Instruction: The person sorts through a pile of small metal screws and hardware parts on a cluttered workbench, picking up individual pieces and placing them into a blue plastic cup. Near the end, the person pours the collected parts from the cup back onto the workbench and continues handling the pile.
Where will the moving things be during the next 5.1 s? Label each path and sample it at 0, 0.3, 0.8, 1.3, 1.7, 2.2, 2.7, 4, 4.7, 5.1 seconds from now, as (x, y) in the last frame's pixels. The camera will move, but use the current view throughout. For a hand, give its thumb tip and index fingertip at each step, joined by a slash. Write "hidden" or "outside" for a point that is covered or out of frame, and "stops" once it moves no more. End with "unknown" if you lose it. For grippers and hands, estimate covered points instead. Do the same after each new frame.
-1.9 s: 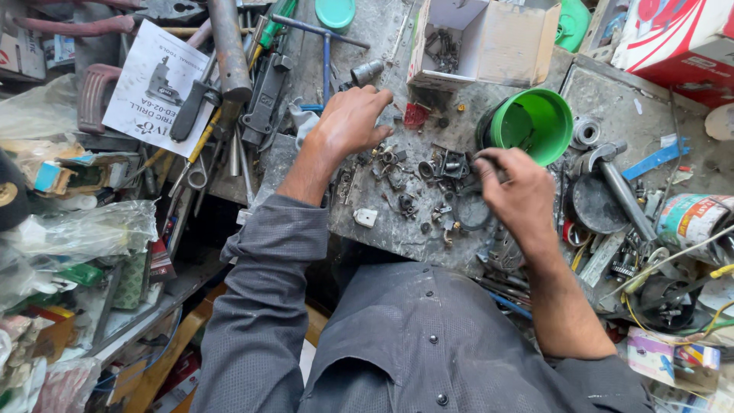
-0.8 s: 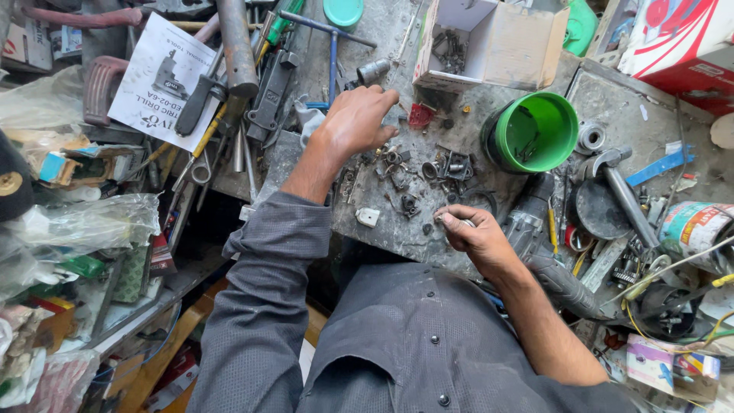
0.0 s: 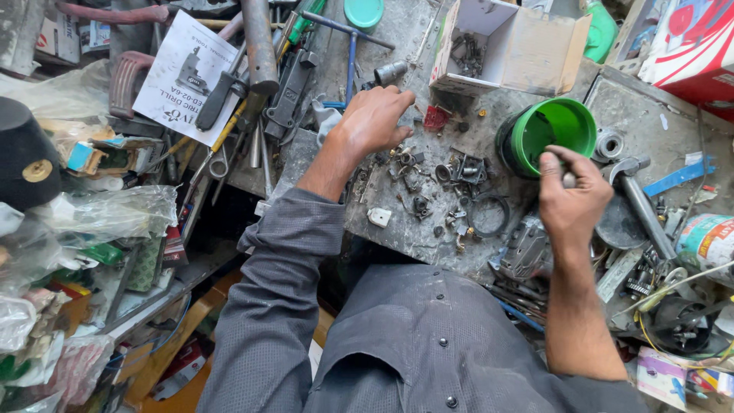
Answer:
round metal gear with centre hole: (443, 173) (444, 172) (444, 199) hidden hidden hidden hidden (444, 199) stops
right hand: (543, 155)/(548, 145) (443, 183)/(448, 164) (447, 212)/(449, 202) (430, 189)/(430, 177) (434, 189)/(434, 172) (427, 185)/(429, 174) (398, 161)/(408, 153) (475, 94)/(488, 85) (457, 151)/(466, 140) (451, 149)/(467, 145)

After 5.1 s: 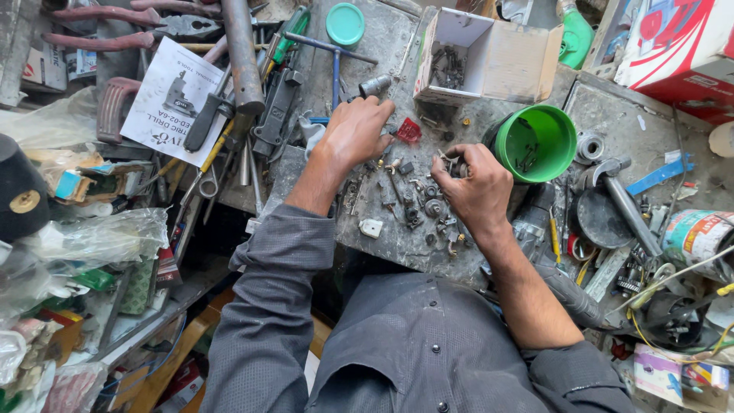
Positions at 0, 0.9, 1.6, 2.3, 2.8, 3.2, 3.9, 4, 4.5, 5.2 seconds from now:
round metal gear with centre hole: (434, 208) (434, 208) (434, 208) (449, 203) (378, 198) stops
black square plastic housing: (459, 176) (459, 176) (459, 176) (459, 176) (459, 176) (459, 176) (441, 190) (435, 189) (423, 200) (423, 196)
right hand: (436, 159)/(451, 154) (408, 155)/(412, 139) (445, 171)/(443, 173) (451, 213)/(439, 189) (387, 224)/(370, 203) (448, 203)/(456, 181) (430, 209)/(440, 183) (426, 211)/(434, 187) (417, 215)/(424, 203) (579, 261)/(587, 264)

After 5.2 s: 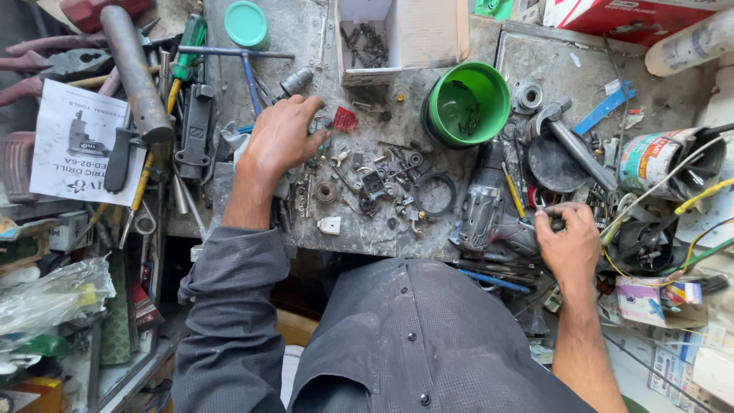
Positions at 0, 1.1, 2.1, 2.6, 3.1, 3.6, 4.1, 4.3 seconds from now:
right hand: (540, 212)/(549, 213) (414, 192)/(419, 183) (421, 183)/(420, 171) (408, 197)/(419, 184) (399, 210)/(407, 196) (379, 77)/(393, 33) (385, 192)/(383, 181) (371, 225)/(376, 211)

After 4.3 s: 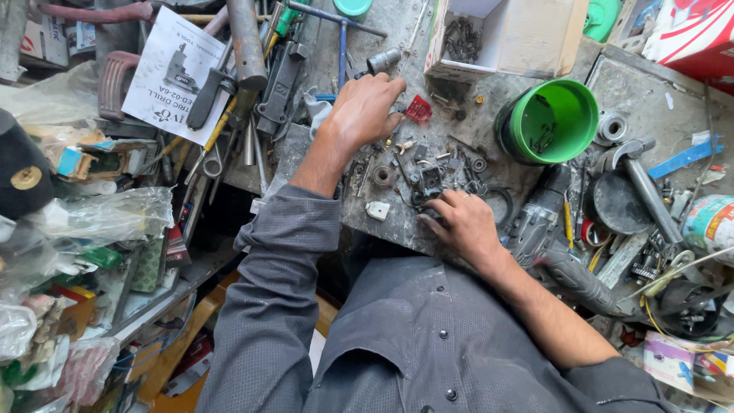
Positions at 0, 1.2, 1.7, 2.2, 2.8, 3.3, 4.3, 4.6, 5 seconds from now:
right hand: (422, 218)/(430, 206) (448, 210)/(452, 207) (458, 198)/(462, 195) (450, 212)/(455, 206) (424, 232)/(437, 234) (441, 180)/(438, 165) (490, 67)/(519, 42) (510, 132)/(518, 121) (513, 170)/(518, 162)

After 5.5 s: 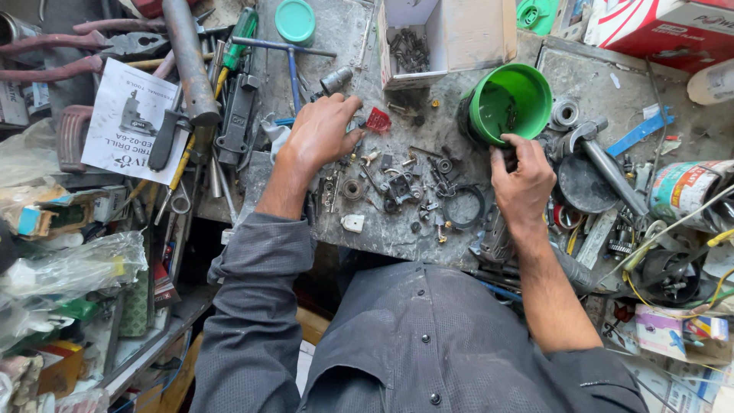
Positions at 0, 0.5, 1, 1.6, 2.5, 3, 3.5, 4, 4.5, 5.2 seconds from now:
open cardboard box of screws: (447, 37) (436, 49) stops
left hand: (361, 136)/(354, 108) (360, 136)/(352, 110) (357, 135)/(352, 111) (357, 133)/(357, 110) (396, 155)/(407, 128) (414, 188)/(436, 159) (429, 207)/(450, 166) (437, 165)/(438, 138) unknown
right hand: (494, 149)/(507, 134) (466, 175)/(472, 159) (459, 180)/(465, 156) (470, 184)/(471, 163) (468, 281)/(468, 257) (406, 352)/(411, 342) (426, 310)/(424, 306) (451, 272)/(449, 268) (446, 311)/(447, 306) (420, 367)/(422, 364)

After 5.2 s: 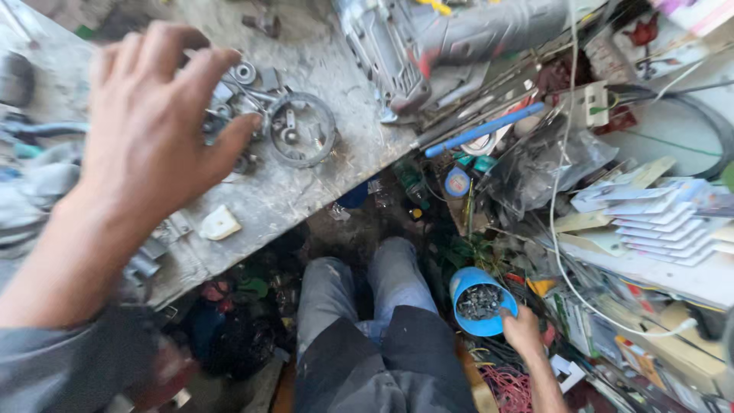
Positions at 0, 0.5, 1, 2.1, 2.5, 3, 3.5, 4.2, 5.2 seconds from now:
blue plastic cup of small parts: (482, 302) (457, 303) (315, 255) (204, 295) (195, 255) (211, 255) (214, 248) (216, 251) (182, 359)
large black plastic ring: (300, 130) (300, 130) (300, 130) (299, 127) (285, 71) (272, 68) stops
left hand: (242, 122)/(219, 63) (271, 365)/(326, 195) (323, 343)/(270, 301) (242, 346)/(189, 368) (231, 308)/(177, 320) (248, 298)/(185, 321) (238, 295)/(182, 323) (253, 296)/(193, 321) (256, 360)/(69, 386)
right hand: (496, 298)/(496, 293) (508, 304)/(494, 257) (358, 200)/(321, 179) (307, 182)/(286, 111) (283, 119)/(283, 55) (317, 136)/(315, 82) (283, 132)/(278, 107) (290, 144)/(260, 117) (205, 231)/(146, 195)

